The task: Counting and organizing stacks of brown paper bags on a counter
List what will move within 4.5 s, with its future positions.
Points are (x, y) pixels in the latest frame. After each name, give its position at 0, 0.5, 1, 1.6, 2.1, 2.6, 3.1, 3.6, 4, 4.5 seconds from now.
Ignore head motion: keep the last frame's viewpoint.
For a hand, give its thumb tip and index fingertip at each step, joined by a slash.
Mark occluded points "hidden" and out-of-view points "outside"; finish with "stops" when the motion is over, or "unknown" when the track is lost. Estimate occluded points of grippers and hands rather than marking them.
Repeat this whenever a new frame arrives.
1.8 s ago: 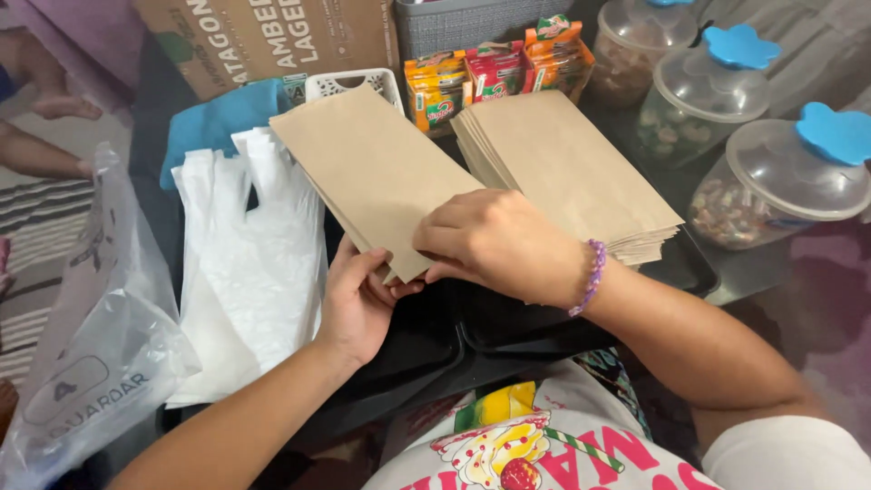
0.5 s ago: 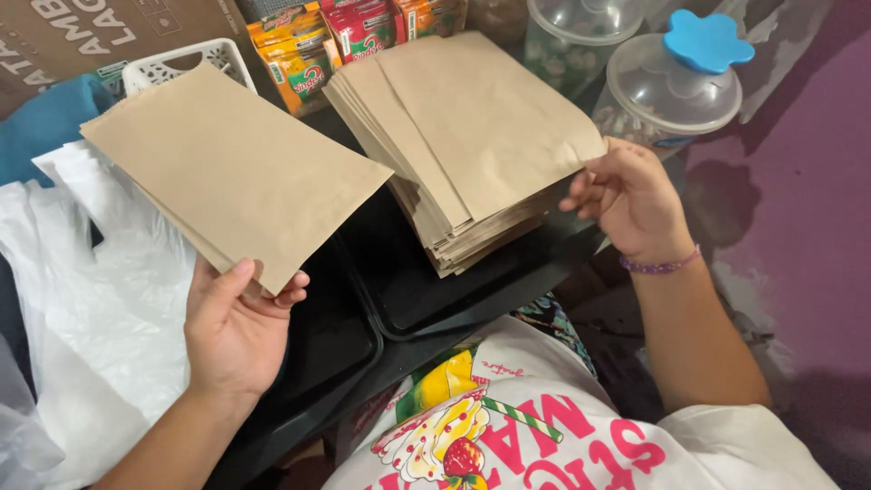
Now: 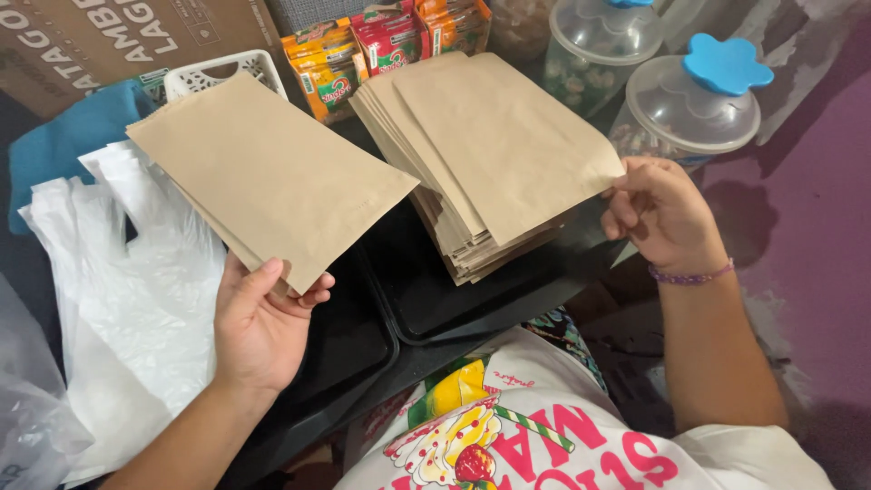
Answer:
thin bunch of brown paper bags: (269, 180) (272, 179) (275, 177) (272, 177) (248, 185) (262, 198) (267, 179) (269, 183) (253, 185) (457, 96)
brown paper bag: (506, 143) (481, 137) (475, 136) (466, 139) (466, 139) hidden hidden hidden hidden hidden
brown paper bag: (275, 176) (277, 175) (280, 173) (276, 173) (237, 186) (279, 148) (492, 136) (459, 142) (459, 142) hidden
left hand: (278, 266)/(271, 229) (280, 267)/(276, 239) (282, 267)/(278, 236) (280, 263)/(277, 233) (264, 255)/(263, 226) (285, 255)/(275, 226) (281, 254)/(276, 220) (284, 255)/(276, 223) (242, 252)/(270, 223) (281, 252)/(291, 212)
right hand: (616, 184)/(616, 195) (603, 157)/(597, 181) (594, 163)/(604, 184) (577, 158)/(600, 141) (308, 301)/(295, 244) (380, 135)/(384, 149) (602, 163)/(589, 157) (498, 189)/(496, 186) (303, 264)/(290, 253) (560, 128)/(578, 95)

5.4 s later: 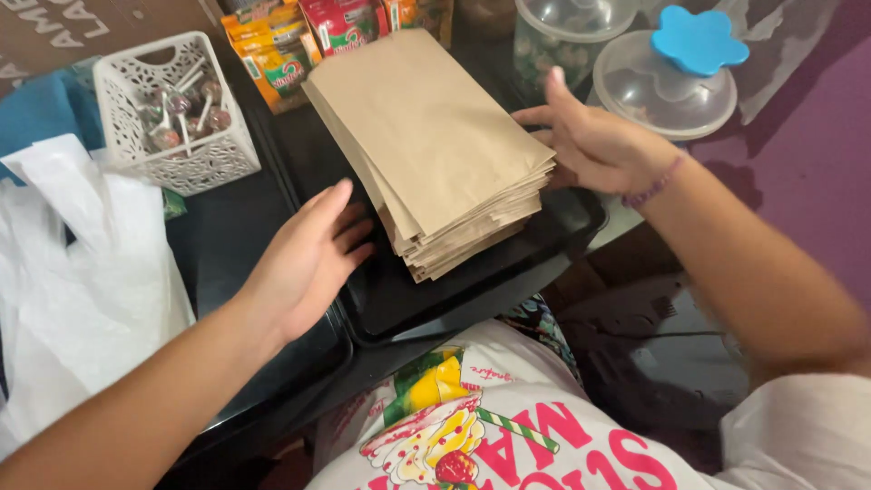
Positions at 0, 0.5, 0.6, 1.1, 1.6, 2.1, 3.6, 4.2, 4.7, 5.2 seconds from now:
thick stack of brown paper bags: (429, 147) (415, 154) (412, 153) (413, 155) (387, 83) (379, 80) (392, 46) (423, 128) (422, 118) (420, 110)
left hand: (346, 187)/(354, 192) (358, 176)/(374, 172) (357, 180)/(369, 179) (357, 190)/(359, 181) (344, 107)/(291, 37) (356, 129)/(286, 41) (211, 50)/outside (257, 54)/(274, 33) (343, 63)/outside (538, 91)/outside
right hand: (552, 74)/(506, 123) (478, 104)/(440, 150) (472, 107)/(430, 150) (436, 153)/(449, 151) (444, 79)/(446, 25) (448, 113)/(455, 33) (503, 127)/(552, 46) (514, 187)/(555, 107) (515, 207)/(567, 88) (519, 200)/(539, 112)

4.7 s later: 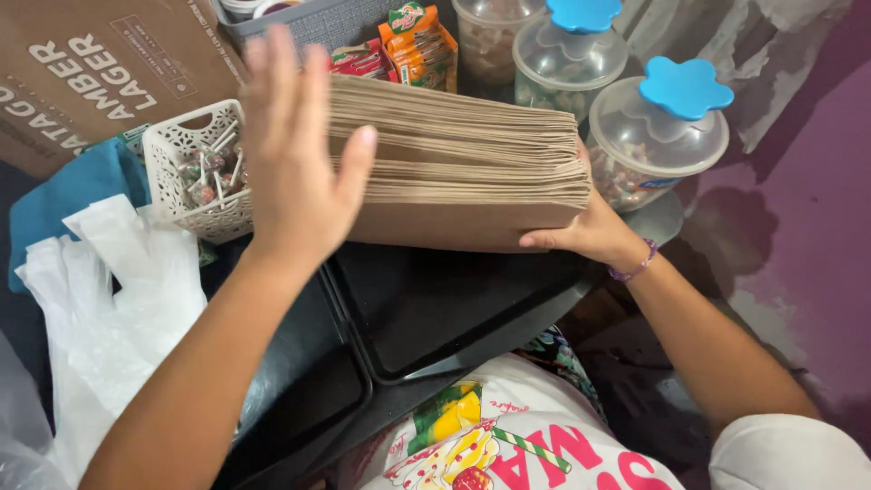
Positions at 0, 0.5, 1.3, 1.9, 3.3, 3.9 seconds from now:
thick stack of brown paper bags: (435, 163) (434, 158) (439, 169) (451, 180) (439, 179) (442, 167)
left hand: (365, 123)/(316, 49) (541, 139)/(499, 61) unknown
right hand: (526, 241)/(569, 130) (529, 234)/(544, 152) (524, 219)/(545, 154) (546, 214)/(561, 152) (526, 213)/(547, 145) (528, 221)/(536, 165)

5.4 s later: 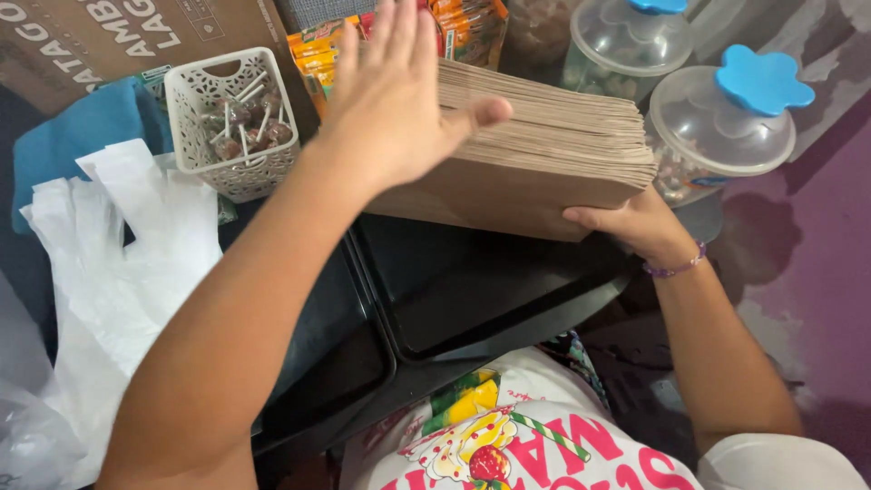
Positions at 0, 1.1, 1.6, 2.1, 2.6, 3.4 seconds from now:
thick stack of brown paper bags: (490, 152) (496, 160) (471, 132) (489, 112) (493, 111) (467, 128)
left hand: (512, 105)/(427, 14) (491, 222)/(498, 240) (428, 160)/(408, 144) (464, 149)/(414, 72) (451, 197)/(390, 102) (390, 162)/(354, 131)
right hand: (568, 211)/(581, 148) (565, 185)/(588, 152) (590, 231)/(584, 195) (518, 176)/(529, 90) (494, 153)/(514, 82) (505, 145)/(489, 157)

